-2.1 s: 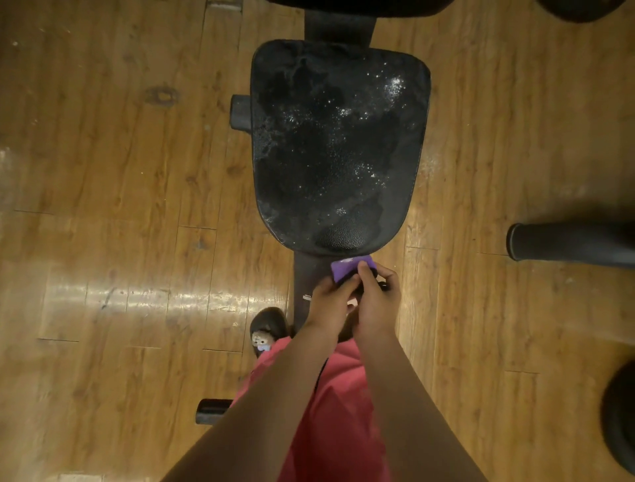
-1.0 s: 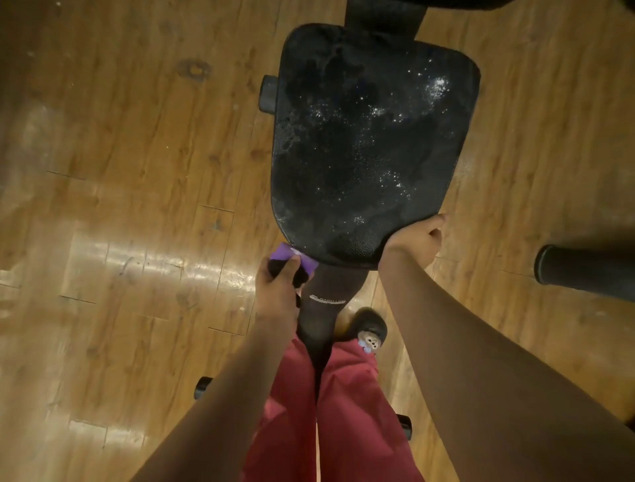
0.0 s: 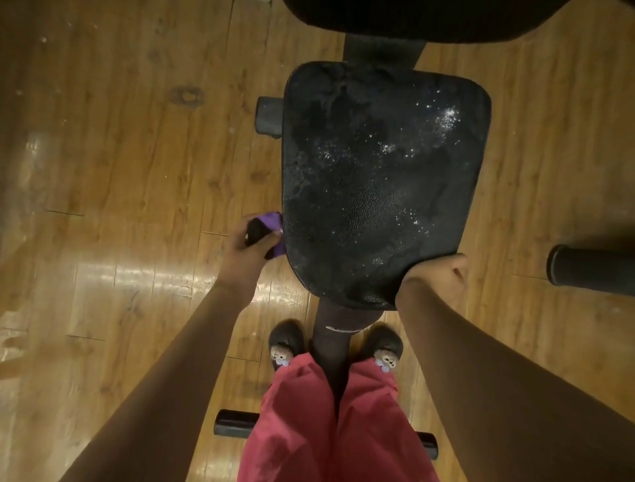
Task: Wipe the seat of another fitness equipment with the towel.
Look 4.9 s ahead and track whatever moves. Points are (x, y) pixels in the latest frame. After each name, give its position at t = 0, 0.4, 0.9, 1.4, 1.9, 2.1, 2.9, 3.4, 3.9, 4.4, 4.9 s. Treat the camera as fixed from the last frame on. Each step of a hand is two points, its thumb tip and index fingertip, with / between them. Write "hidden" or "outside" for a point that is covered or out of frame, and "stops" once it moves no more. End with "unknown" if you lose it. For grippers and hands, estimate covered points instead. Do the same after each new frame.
purple and black towel: (266, 234) (264, 207) (264, 228) (263, 171) (264, 113) (263, 129) (301, 46) (263, 154) (306, 65) (347, 64) (387, 77)
left hand: (278, 238)/(277, 223) (277, 209)/(271, 196) (276, 230)/(268, 223) (278, 173)/(272, 161) (278, 112)/(269, 98) (279, 130)/(273, 117) (313, 55)/(310, 30) (271, 153)/(273, 138) (308, 76)/(305, 34) (346, 75)/(349, 49) (383, 87)/(390, 55)
right hand: (467, 264)/(439, 259) (468, 263)/(438, 259) (469, 229)/(459, 218) (464, 219)/(468, 205) (464, 218)/(459, 209) (464, 217)/(460, 209) (464, 220)/(460, 211) (466, 221)/(463, 211) (464, 222)/(458, 215) (462, 222)/(455, 215) (463, 219)/(457, 206)

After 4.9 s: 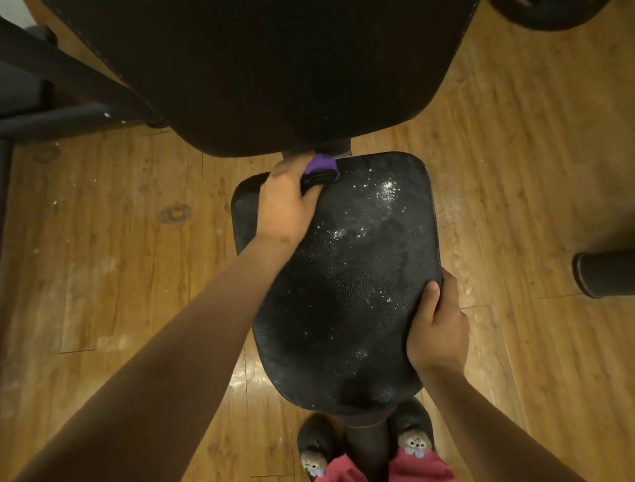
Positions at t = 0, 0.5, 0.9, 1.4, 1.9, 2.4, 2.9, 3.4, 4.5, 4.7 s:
purple and black towel: (319, 171) (362, 162) (365, 160) (399, 161) (424, 201) (393, 284) (378, 305) (439, 188) (420, 192) (433, 284)
left hand: (318, 181)/(316, 153) (355, 175)/(355, 146) (362, 170)/(361, 146) (398, 172)/(404, 146) (422, 210)/(428, 177) (406, 304)/(405, 264) (277, 310)/(265, 293) (242, 325)/(249, 330) (244, 325)/(257, 328) (244, 325)/(258, 329)
right hand: (435, 285)/(431, 267) (435, 285)/(431, 267) (438, 285)/(431, 265) (436, 284)/(431, 263) (435, 281)/(431, 264) (400, 310)/(396, 236) (386, 319)/(376, 295) (439, 190)/(454, 173) (415, 202)/(409, 184) (423, 297)/(412, 273)

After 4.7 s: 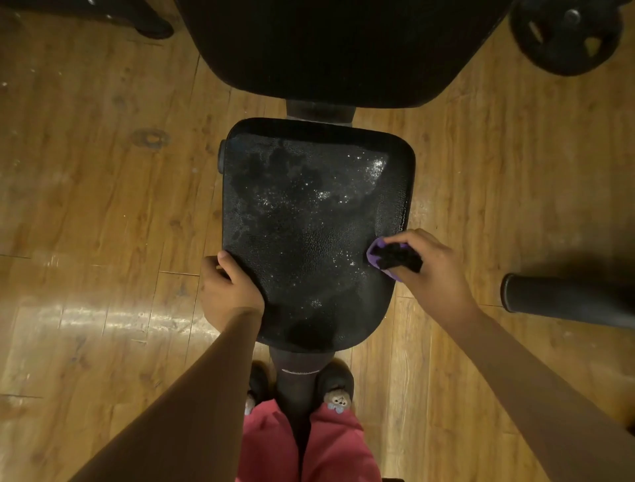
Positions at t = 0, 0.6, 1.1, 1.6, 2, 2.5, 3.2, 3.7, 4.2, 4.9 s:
purple and black towel: (393, 257) (383, 279) (375, 235) (348, 233) (355, 229) (357, 225) (359, 210) (397, 147) (393, 153) (383, 183)
right hand: (382, 267)/(379, 245) (378, 288)/(372, 263) (365, 238)/(367, 220) (336, 243)/(343, 224) (349, 237)/(356, 221) (351, 240)/(361, 222) (353, 215)/(362, 201) (379, 144)/(399, 140) (374, 154)/(393, 135) (373, 184)/(383, 173)

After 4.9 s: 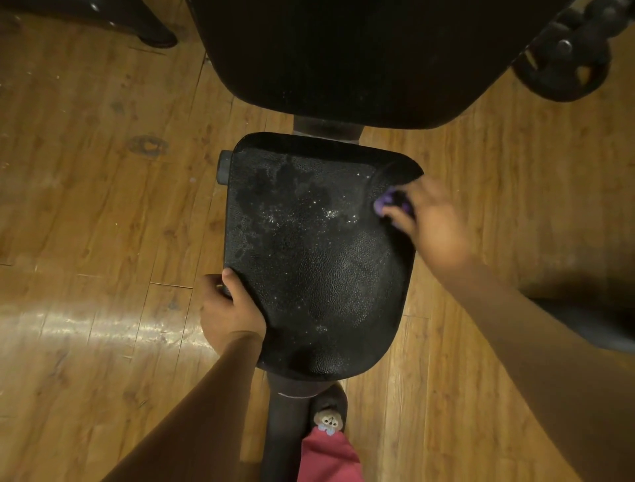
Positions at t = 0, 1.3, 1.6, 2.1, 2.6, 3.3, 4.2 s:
purple and black towel: (394, 203) (373, 154) (288, 235) (276, 231) (282, 202) (303, 150) (247, 165)
right hand: (384, 204)/(393, 193) (368, 149)/(379, 140) (282, 242)/(291, 222) (270, 236)/(277, 217) (276, 204)/(285, 186) (299, 151)/(304, 132) (253, 165)/(245, 141)

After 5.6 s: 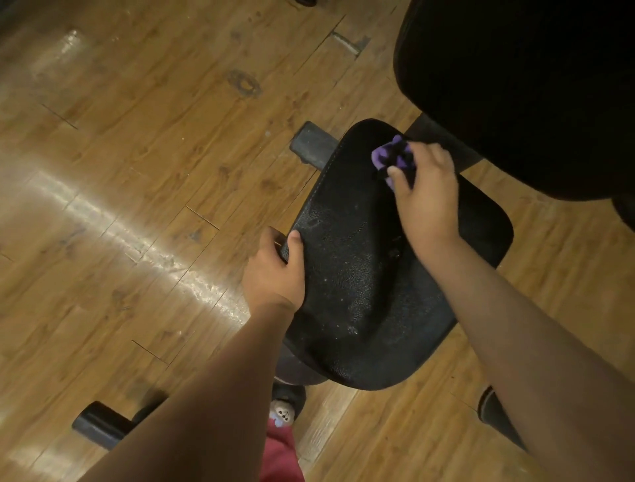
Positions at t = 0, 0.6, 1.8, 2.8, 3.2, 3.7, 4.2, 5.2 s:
purple and black towel: (394, 160) (465, 192) (425, 224) (348, 179) (291, 258) (294, 269) (324, 229) (350, 265)
left hand: (288, 230)/(287, 245) (288, 230)/(286, 249) (289, 231)/(286, 247) (293, 230)/(290, 245) (272, 276)/(283, 280) (274, 279)/(285, 285) (259, 274)/(277, 285) (288, 254)/(281, 267)
right hand: (394, 172)/(402, 146) (463, 196)/(475, 179) (427, 220)/(436, 209) (350, 177)/(357, 150) (290, 265)/(295, 240) (297, 280)/(305, 260) (324, 233)/(336, 206) (347, 270)/(358, 248)

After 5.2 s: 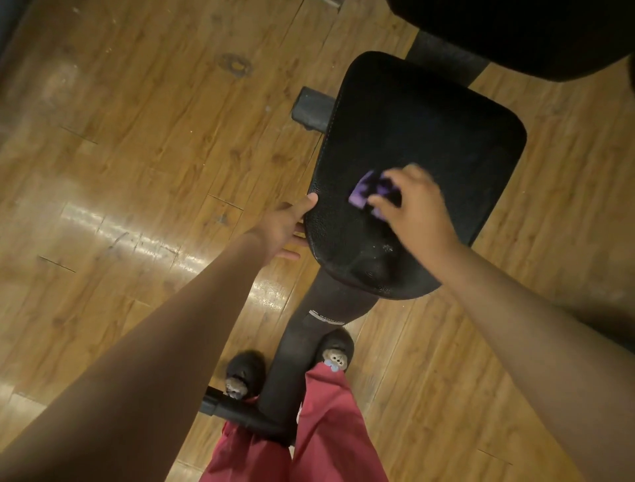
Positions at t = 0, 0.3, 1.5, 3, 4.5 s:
purple and black towel: (373, 192) (351, 246) (394, 265) (384, 288) (389, 240)
left hand: (315, 193)/(311, 212) (315, 194)/(310, 210) (346, 216)/(343, 169) (311, 228)/(329, 187) (336, 205)/(311, 170)
right hand: (372, 196)/(378, 176) (354, 256)/(359, 234) (396, 273)/(404, 255) (374, 295)/(389, 292) (390, 260)/(398, 231)

